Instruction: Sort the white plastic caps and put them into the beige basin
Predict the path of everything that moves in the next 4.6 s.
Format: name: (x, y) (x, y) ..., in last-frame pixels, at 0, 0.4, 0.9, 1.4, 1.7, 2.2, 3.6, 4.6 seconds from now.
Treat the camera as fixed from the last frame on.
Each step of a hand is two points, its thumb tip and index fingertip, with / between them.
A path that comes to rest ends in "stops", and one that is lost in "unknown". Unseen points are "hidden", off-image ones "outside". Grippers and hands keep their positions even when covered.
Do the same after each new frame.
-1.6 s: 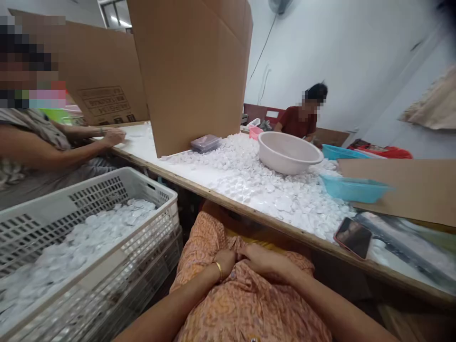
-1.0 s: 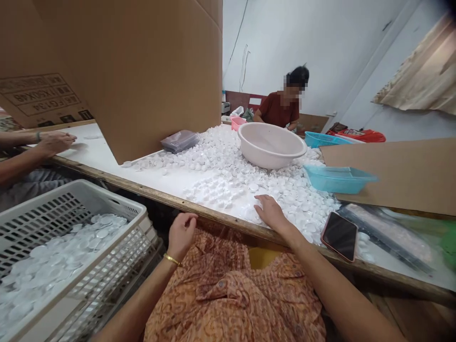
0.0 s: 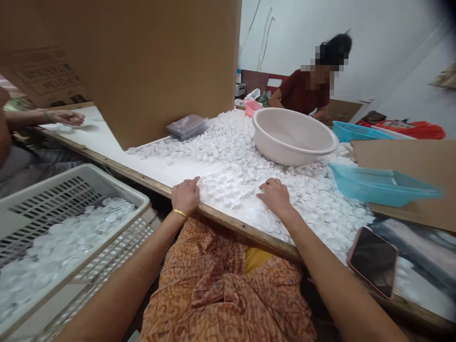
white plastic disc cap: hidden hidden hidden hidden hidden (235, 181) (225, 183) (200, 171)
left hand: (195, 186)/(198, 177) (192, 189)/(195, 176) (215, 194)/(217, 187) (204, 174)/(204, 166) (222, 181)/(222, 173) (226, 171)/(227, 171) (227, 180)/(225, 181) (261, 222)/(263, 219)
right hand: (259, 193)/(260, 190) (258, 188)/(260, 187) (249, 189)/(246, 184) (245, 190)/(241, 190) (251, 181)/(248, 181) (239, 176)/(236, 172) (226, 191)/(223, 186) (275, 214)/(274, 213)

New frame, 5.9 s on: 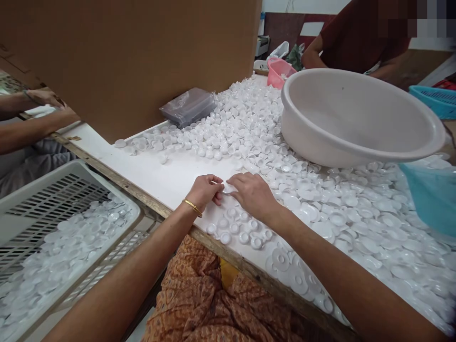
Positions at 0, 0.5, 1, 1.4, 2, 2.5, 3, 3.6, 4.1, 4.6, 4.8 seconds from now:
white plastic disc cap: (229, 188) (224, 186) (225, 182) (225, 182) (192, 176) stops
white plastic disc cap: hidden hidden hidden hidden hidden (240, 184) (224, 185) stops
left hand: (224, 187)/(223, 183) (226, 184)/(223, 185) (228, 185)/(227, 183) (226, 181)/(228, 177) (285, 265)/(283, 259) (237, 184)/(236, 185) (219, 185)/(219, 189) (221, 192)/(221, 195) stops
right hand: (232, 192)/(227, 183) (232, 194)/(224, 188) (233, 195)/(224, 189) (224, 198)/(223, 183) (284, 221)/(277, 216) (247, 188)/(246, 185) (228, 193)/(226, 191) (227, 193)/(229, 189) (230, 193)/(224, 190) (232, 191)/(223, 187) (230, 192)/(222, 185)

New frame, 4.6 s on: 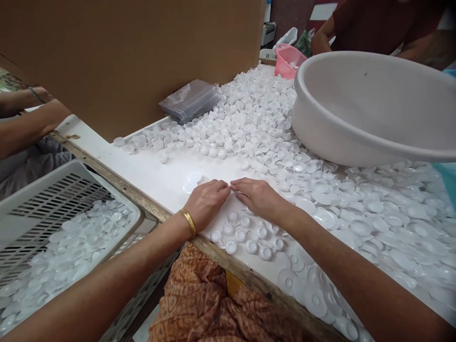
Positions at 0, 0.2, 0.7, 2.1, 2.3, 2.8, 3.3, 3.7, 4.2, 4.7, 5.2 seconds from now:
white plastic disc cap: (231, 187) (233, 187) (233, 190) (231, 191) (230, 189) (228, 187) (215, 186) stops
white plastic disc cap: hidden hidden hidden hidden hidden hidden hidden (277, 245) (239, 188) (242, 191) (241, 193)
left hand: (227, 195)/(229, 193) (229, 194)/(229, 195) (228, 196)/(232, 195) (227, 199)/(231, 195) (227, 199)/(232, 195) (221, 195)/(227, 189) (300, 285)/(297, 278) (275, 257)/(274, 259) (235, 187)/(236, 189) (243, 200)/(243, 199) (242, 204)/(246, 198)
right hand: (239, 194)/(229, 189) (236, 195)/(228, 187) (235, 194)/(226, 186) (237, 195)/(227, 190) (236, 196)/(228, 192) (232, 199)/(227, 185) (303, 221)/(286, 207) (268, 213)/(259, 203) (239, 198)/(243, 192) (238, 193)/(246, 191) (249, 196)/(242, 196)

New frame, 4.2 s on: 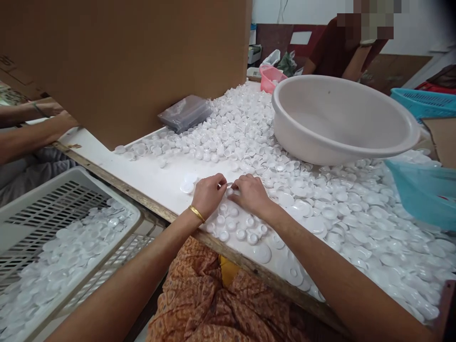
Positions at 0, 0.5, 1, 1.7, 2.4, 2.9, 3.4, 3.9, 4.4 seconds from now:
white plastic disc cap: (229, 187) (232, 190) (231, 190) hidden hidden (190, 191) stops
left hand: (225, 185)/(226, 186) (232, 195)/(233, 195) (231, 198)/(235, 193) (228, 166)/(230, 161) (239, 167)/(239, 153) (203, 180)/(202, 178) (211, 179)/(212, 178) (269, 257)/(266, 253) (236, 204)/(241, 198)
right hand: (230, 195)/(233, 190) (228, 191)/(235, 190) (237, 192)/(232, 193) (237, 195)/(230, 190) (237, 193)/(233, 192) (248, 201)/(242, 197) (300, 226)/(294, 224) (283, 245)/(279, 242) (253, 207)/(249, 204)

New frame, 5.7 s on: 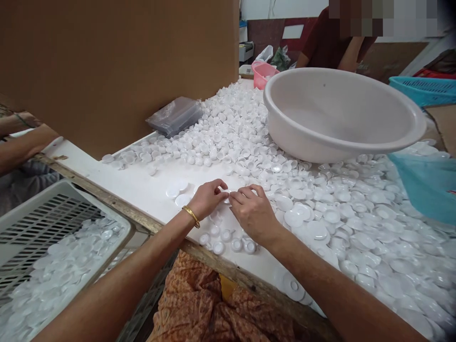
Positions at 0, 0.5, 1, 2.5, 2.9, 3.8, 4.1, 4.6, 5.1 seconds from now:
white plastic disc cap: (226, 195) (230, 196) (225, 193) (192, 202) stops
white plastic disc cap: hidden hidden hidden hidden (222, 226) (223, 204) (225, 205) (224, 204) (211, 202)
left hand: (228, 194)/(228, 193) (230, 193)/(234, 189) (227, 194)/(230, 189) (291, 267)/(290, 270) (222, 221)/(221, 227) (221, 214)/(223, 210) (218, 215)/(222, 215) (219, 214)/(224, 209) (293, 281)/(287, 272)
right hand: (236, 204)/(231, 204) (235, 206)/(229, 200) (235, 208)/(226, 198) (263, 210)/(254, 204) (228, 221)/(223, 212) (221, 210)/(229, 206) (226, 210)/(223, 201) (228, 212)/(223, 209) (262, 204)/(252, 196)

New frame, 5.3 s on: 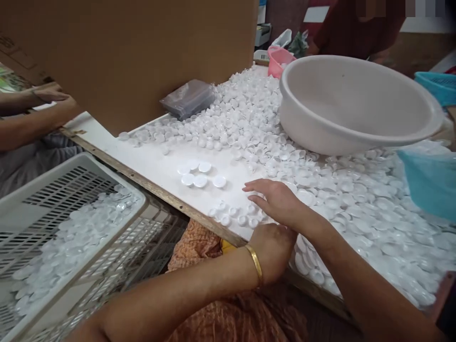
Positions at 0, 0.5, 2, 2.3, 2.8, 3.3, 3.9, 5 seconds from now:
white plastic disc cap: hidden (215, 197) (230, 183) (231, 186) (216, 177) stops
white plastic disc cap: hidden hidden hidden hidden hidden (257, 214) (217, 196) (222, 195)
left hand: (289, 246)/(290, 238) (212, 194)/(214, 194) (234, 185)/(232, 179) (233, 184)/(230, 178) (300, 242)/(290, 234) (252, 221)/(252, 225) (211, 195)/(211, 197) (218, 208)/(225, 197)
right hand: (252, 196)/(243, 190) (224, 199)/(224, 195) (237, 192)/(232, 189) (240, 196)/(233, 187) (285, 185)/(275, 176) (249, 191)/(241, 185) (217, 202)/(220, 197) (227, 199)/(224, 197)

